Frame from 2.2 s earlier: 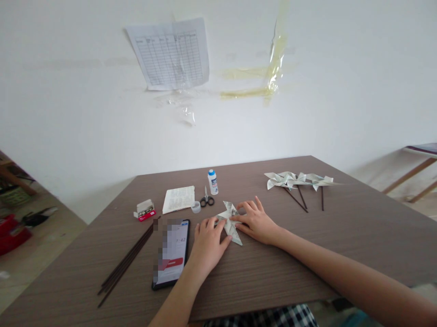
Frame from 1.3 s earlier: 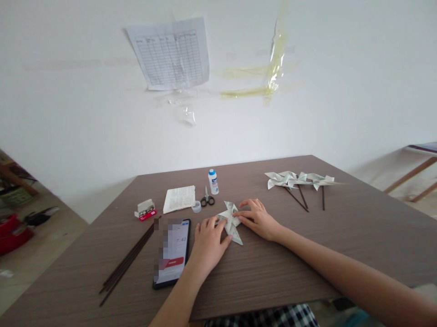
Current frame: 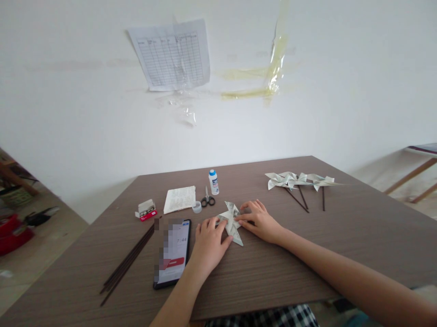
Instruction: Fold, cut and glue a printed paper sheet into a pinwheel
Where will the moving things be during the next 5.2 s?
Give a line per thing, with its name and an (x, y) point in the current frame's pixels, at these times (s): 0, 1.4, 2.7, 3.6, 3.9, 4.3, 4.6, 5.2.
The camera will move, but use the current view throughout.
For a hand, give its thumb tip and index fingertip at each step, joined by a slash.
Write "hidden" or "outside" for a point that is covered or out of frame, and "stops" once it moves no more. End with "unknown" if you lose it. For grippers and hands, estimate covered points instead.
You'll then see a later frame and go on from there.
left hand: (226, 236)/(228, 222) (226, 236)/(227, 222) (227, 236)/(228, 220) (225, 231)/(227, 219) (207, 223)/(211, 212) (156, 225)/(158, 222) (144, 215)/(147, 214) (148, 206)/(152, 214)

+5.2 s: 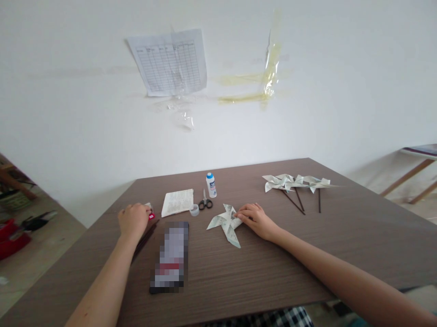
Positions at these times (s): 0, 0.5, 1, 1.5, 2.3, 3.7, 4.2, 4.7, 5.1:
left hand: (146, 210)/(150, 217) (146, 210)/(150, 215) (166, 204)/(169, 208) (219, 218)/(221, 221) (226, 222)/(229, 225) (222, 208)/(225, 211) (198, 203)/(201, 207) unknown
right hand: (236, 216)/(233, 220) (236, 215)/(233, 221) (236, 216)/(234, 218) (236, 218)/(233, 218) (229, 225)/(230, 225) (236, 219)/(237, 222) stops

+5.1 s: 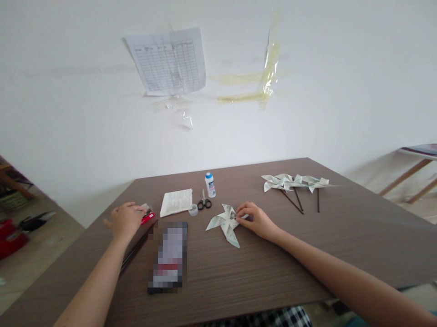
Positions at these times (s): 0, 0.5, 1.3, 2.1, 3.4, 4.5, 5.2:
printed paper pinwheel without a stick: (227, 223) (227, 223) (230, 223) (232, 211) stops
left hand: (147, 208)/(145, 213) (188, 205)/(190, 211) (223, 218)/(225, 220) (229, 211)/(225, 205) (235, 214)/(229, 220) (236, 216)/(233, 213) (237, 213)/(233, 213)
right hand: (233, 220)/(236, 223) (235, 218)/(237, 221) (232, 220)/(237, 223) (236, 216)/(235, 217) (235, 217)/(235, 219) (235, 214)/(235, 216) (234, 214)/(240, 192)

